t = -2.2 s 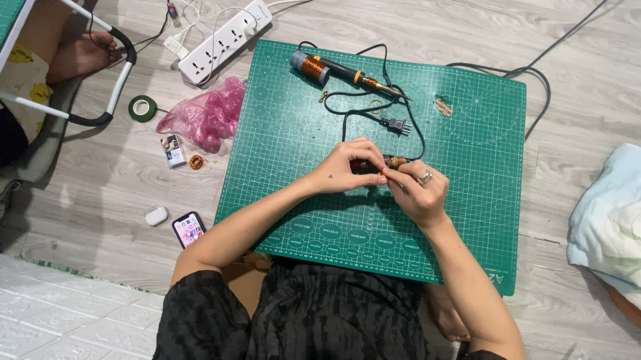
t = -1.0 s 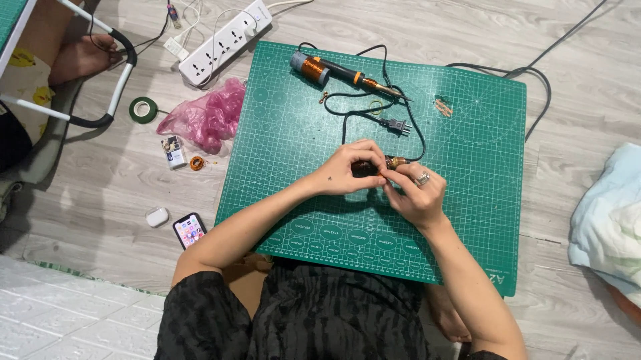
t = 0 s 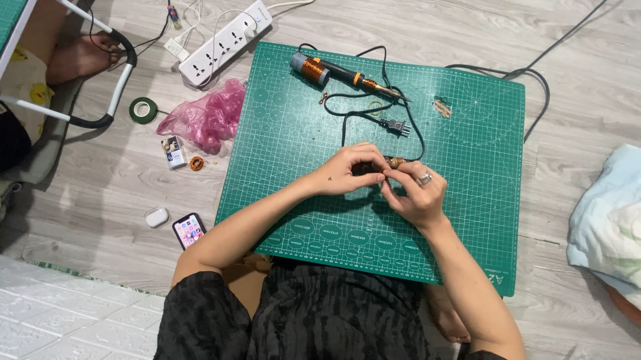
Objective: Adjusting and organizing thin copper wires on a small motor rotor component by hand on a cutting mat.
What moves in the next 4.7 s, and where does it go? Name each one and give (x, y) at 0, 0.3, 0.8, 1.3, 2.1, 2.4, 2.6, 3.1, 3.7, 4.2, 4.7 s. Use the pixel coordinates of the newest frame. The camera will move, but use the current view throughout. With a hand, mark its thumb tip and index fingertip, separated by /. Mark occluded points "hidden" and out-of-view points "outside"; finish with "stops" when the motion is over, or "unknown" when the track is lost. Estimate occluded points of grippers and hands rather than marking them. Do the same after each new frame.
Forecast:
left hand: (383, 177)/(386, 174) (383, 174)/(388, 174) (385, 190)/(383, 179) (385, 184)/(385, 174) (385, 191)/(382, 172) (385, 187)/(382, 176) (380, 179)/(383, 176) (381, 171)/(383, 174) (385, 182)/(384, 177) (381, 177)/(384, 177) (386, 184)/(383, 176)

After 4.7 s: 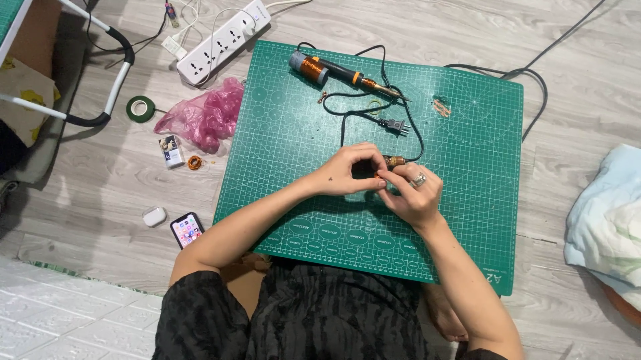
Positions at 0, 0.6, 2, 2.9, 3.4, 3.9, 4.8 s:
left hand: (385, 183)/(382, 175) (382, 183)/(384, 178) (381, 185)/(380, 175) (384, 185)/(382, 179) (382, 181)/(386, 177) (381, 179)/(386, 177) (381, 178)/(392, 156)

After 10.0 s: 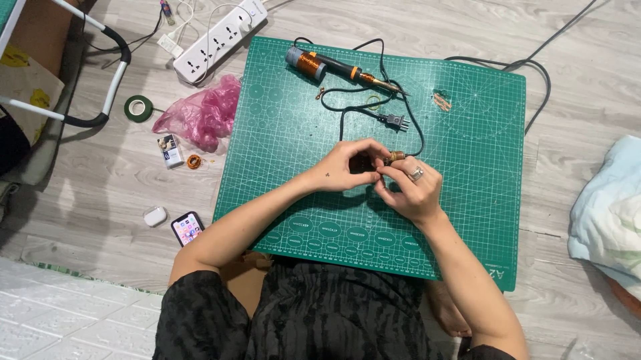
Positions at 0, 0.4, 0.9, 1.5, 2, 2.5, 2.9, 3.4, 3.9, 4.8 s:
left hand: (379, 177)/(390, 158) (372, 171)/(390, 155) (382, 179)/(390, 158) (379, 182)/(391, 157) (380, 180)/(389, 158) (367, 168)/(391, 155) (375, 165)/(390, 158) (381, 179)/(391, 157) (381, 175)/(389, 147) (380, 181)/(389, 146)

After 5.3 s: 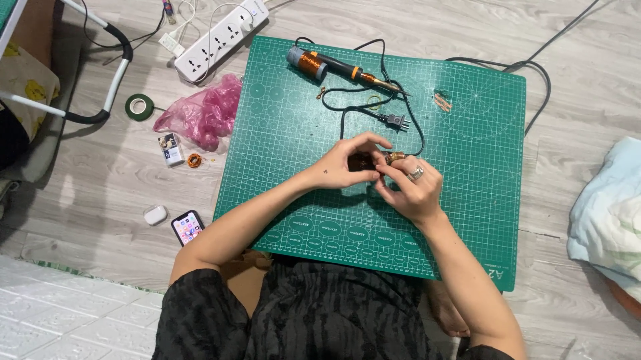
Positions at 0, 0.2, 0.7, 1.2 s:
left hand: (377, 176)/(392, 147) (380, 181)/(392, 150) (382, 182)/(391, 155) (364, 130)/(369, 118)

